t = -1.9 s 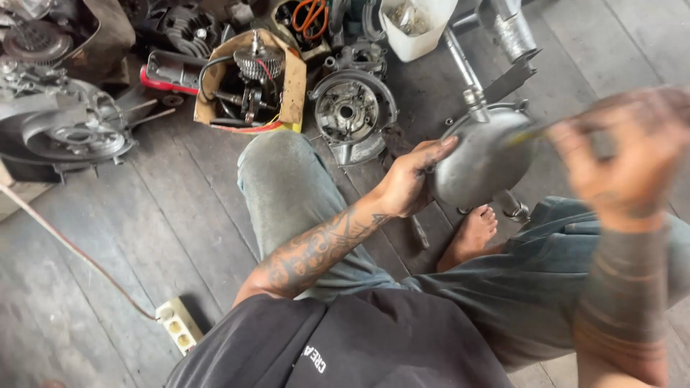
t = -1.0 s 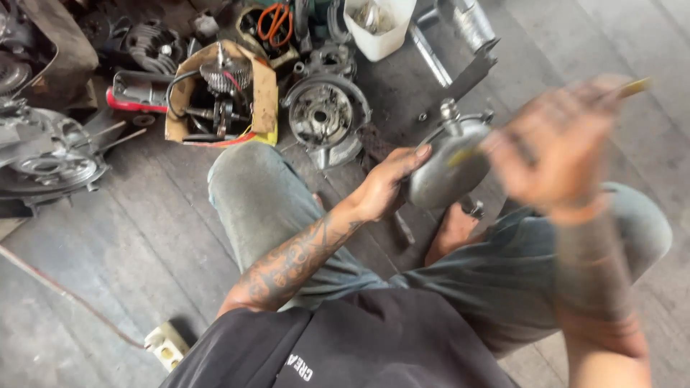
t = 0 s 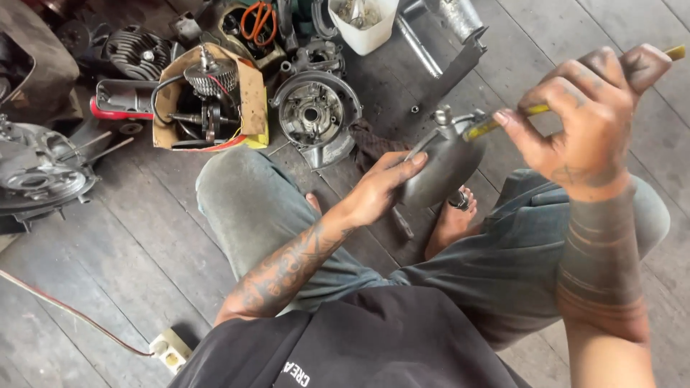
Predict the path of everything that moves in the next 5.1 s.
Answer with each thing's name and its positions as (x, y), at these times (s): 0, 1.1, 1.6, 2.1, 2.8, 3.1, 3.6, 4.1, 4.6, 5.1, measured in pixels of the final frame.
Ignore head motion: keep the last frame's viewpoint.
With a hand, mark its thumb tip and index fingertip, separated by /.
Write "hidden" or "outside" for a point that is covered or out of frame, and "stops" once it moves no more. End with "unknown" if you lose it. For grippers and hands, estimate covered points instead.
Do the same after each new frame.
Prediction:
round grey metal engine cover: (444, 164) (422, 140) (408, 128) (408, 127) (415, 132) (424, 135) (435, 135) (436, 147) (439, 143) (430, 141)
yellow brush and dark wire brush bunch: (571, 95) (520, 137) (498, 123) (521, 112) (508, 121) (527, 101) (519, 95) (518, 101) (522, 108) (510, 148)
left hand: (415, 159)/(427, 181) (386, 134)/(417, 135) (355, 114)/(390, 106) (350, 113)/(383, 102) (357, 117)/(390, 106) (370, 126)/(404, 118) (397, 148)/(415, 145) (413, 159)/(420, 178) (406, 151)/(432, 158) (386, 137)/(424, 138)
right hand: (475, 125)/(513, 126) (446, 144)/(480, 147) (432, 139)/(462, 139) (448, 132)/(476, 137) (464, 134)/(485, 134) (482, 119)/(499, 118) (501, 102)/(506, 107) (493, 112)/(505, 110) (495, 115)/(507, 117) (466, 152)/(484, 152)

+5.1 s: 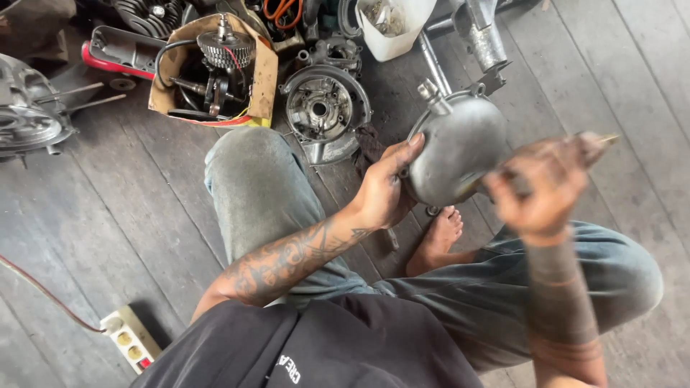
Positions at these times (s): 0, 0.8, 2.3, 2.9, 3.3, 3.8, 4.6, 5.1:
round grey metal engine cover: (457, 149) (441, 129) (457, 162) (429, 121) (417, 119) (449, 142) (405, 219) (386, 223)
yellow brush and dark wire brush bunch: (536, 167) (528, 153) (568, 125) (502, 151) (497, 154) (513, 167) (485, 192) (472, 193)
left hand: (415, 139)/(450, 145) (386, 112)/(418, 107) (441, 158)/(454, 167) (388, 105)/(415, 95) (371, 104)/(394, 93) (400, 122)/(426, 116) (385, 191)/(394, 203) (363, 198)/(371, 209)
right hand: (491, 165)/(507, 168) (467, 159)/(485, 158) (491, 112)/(517, 134) (454, 142)/(476, 152) (437, 150)/(460, 161) (476, 158)/(493, 168) (439, 200)/(454, 204) (422, 210)/(439, 212)

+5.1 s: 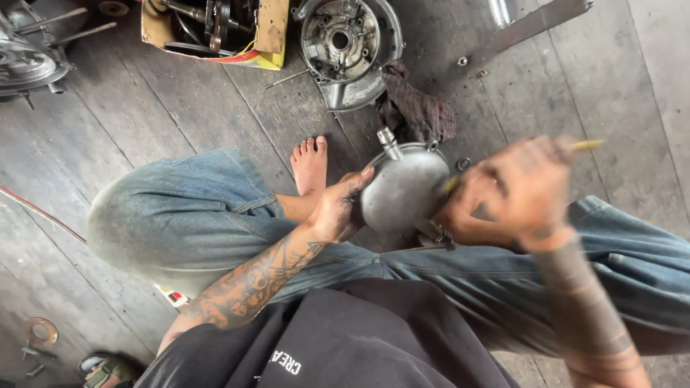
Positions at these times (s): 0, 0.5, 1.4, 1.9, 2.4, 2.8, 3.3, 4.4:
round grey metal engine cover: (405, 189) (416, 186) (423, 182) (433, 180) (417, 152) (405, 149) (409, 149) (428, 167)
yellow brush and dark wire brush bunch: (520, 165) (468, 194) (520, 144) (542, 146) (560, 136) (492, 176) (507, 170) (542, 119)
left hand: (380, 161)/(388, 168) (401, 160)/(406, 167) (414, 165)/(427, 177) (420, 163)/(434, 186) (371, 137)/(384, 143) (352, 131)/(378, 128) (355, 129)/(383, 128) (396, 157)/(410, 170)
right hand: (451, 181)/(471, 183) (422, 199)/(440, 202) (449, 161)/(471, 172) (464, 168)/(480, 182) (475, 160)/(484, 168) (458, 166)/(472, 184) (476, 152)/(483, 172) (484, 89)/(503, 111)

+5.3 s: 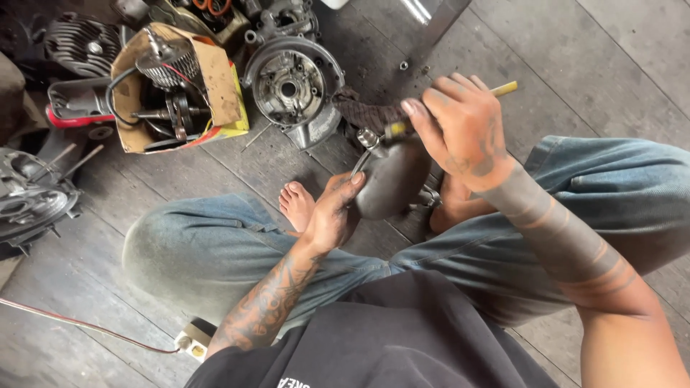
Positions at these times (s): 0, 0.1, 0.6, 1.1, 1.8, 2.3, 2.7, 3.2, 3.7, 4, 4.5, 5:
round grey metal engine cover: (391, 177) (394, 172) (378, 157) (339, 121) (307, 104) (321, 102) (291, 84) (289, 78) (314, 85) (321, 91) (334, 98) (341, 102)
yellow brush and dark wire brush bunch: (450, 110) (465, 101) (476, 84) (520, 55) (434, 128) (474, 90) (453, 112) (391, 140) (377, 129) (370, 168) (374, 154) (375, 143)
left hand: (358, 175)/(379, 181) (356, 172)/(383, 174) (345, 158)/(372, 147) (276, 125)/(311, 108) (243, 119)/(273, 102) (262, 118)/(286, 93) (232, 106)/(257, 77) (235, 105)/(258, 76) (252, 111)/(280, 82) (268, 110)/(291, 88) (282, 112)/(307, 93) (292, 108)/(319, 92)
right hand: (409, 98)/(429, 112) (403, 110)/(426, 118) (405, 85)/(435, 93) (444, 59)/(453, 81) (404, 129)/(394, 123) (453, 79)/(444, 46) (460, 139)/(438, 77) (413, 164)/(385, 122) (398, 165)/(372, 121) (395, 178)/(375, 129) (398, 165)/(382, 117) (403, 152)/(383, 105)

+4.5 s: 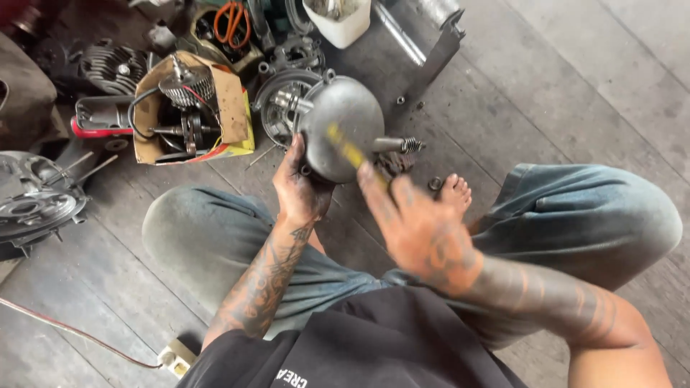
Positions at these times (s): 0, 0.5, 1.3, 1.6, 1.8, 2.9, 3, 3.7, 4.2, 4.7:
round grey metal engine cover: (341, 129) (347, 133) (350, 121) (345, 118) (346, 116) (368, 177) (364, 188) (353, 117) (370, 117) (365, 117)
yellow brush and dark wire brush bunch: (372, 174) (373, 164) (379, 195) (373, 201) (369, 196) (416, 164) (427, 136) (509, 102) (542, 12) (444, 75)
left hand: (295, 138)/(318, 124) (304, 136)/(329, 124) (313, 115)/(339, 109) (306, 111)/(332, 100) (303, 106)/(329, 94) (308, 161)/(350, 134) (303, 177)/(337, 144) (258, 115)/(303, 83) (291, 93)/(330, 66) (279, 94)/(317, 81)
right hand: (393, 185)/(380, 142) (397, 173)/(381, 132) (406, 214)/(374, 179) (396, 224)/(367, 193) (395, 221)/(373, 187) (415, 173)/(407, 164) (419, 165)/(415, 153) (473, 136)/(481, 118) (476, 56)/(489, 41) (412, 67)/(408, 70)

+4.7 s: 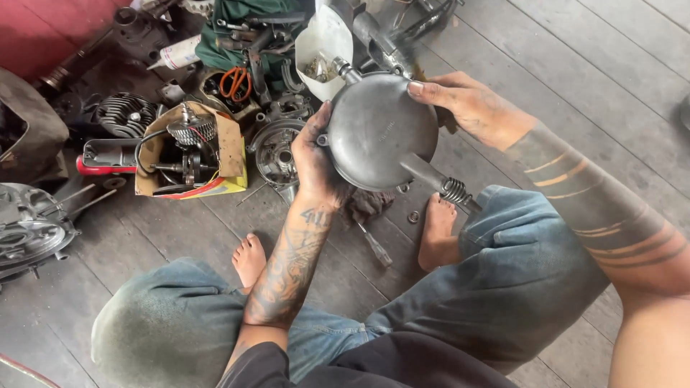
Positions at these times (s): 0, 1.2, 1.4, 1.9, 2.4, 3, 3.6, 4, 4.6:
round grey metal engine cover: (383, 130) (391, 136) (380, 159) (381, 169) (384, 165) (390, 159) (380, 130) (483, 125) (413, 129)
yellow brush and dark wire brush bunch: (440, 99) (442, 59) (443, 92) (456, 129) (443, 89) (455, 112) (555, 115) (557, 33) (541, 66)
left hand: (321, 111)/(348, 105) (371, 182)/(396, 153) (369, 193)/(385, 170) (319, 196)/(366, 163) (331, 195)/(373, 168) (343, 182)/(378, 162) (334, 150)/(375, 127) (421, 167)/(399, 113) (417, 126)/(429, 95)
right hand: (419, 90)/(413, 101) (425, 91)/(425, 90) (439, 111)/(431, 100) (416, 158)/(428, 147) (405, 133)/(417, 115) (439, 139)/(445, 129) (507, 112)/(498, 95) (506, 39)/(493, 37) (462, 61)/(449, 69)

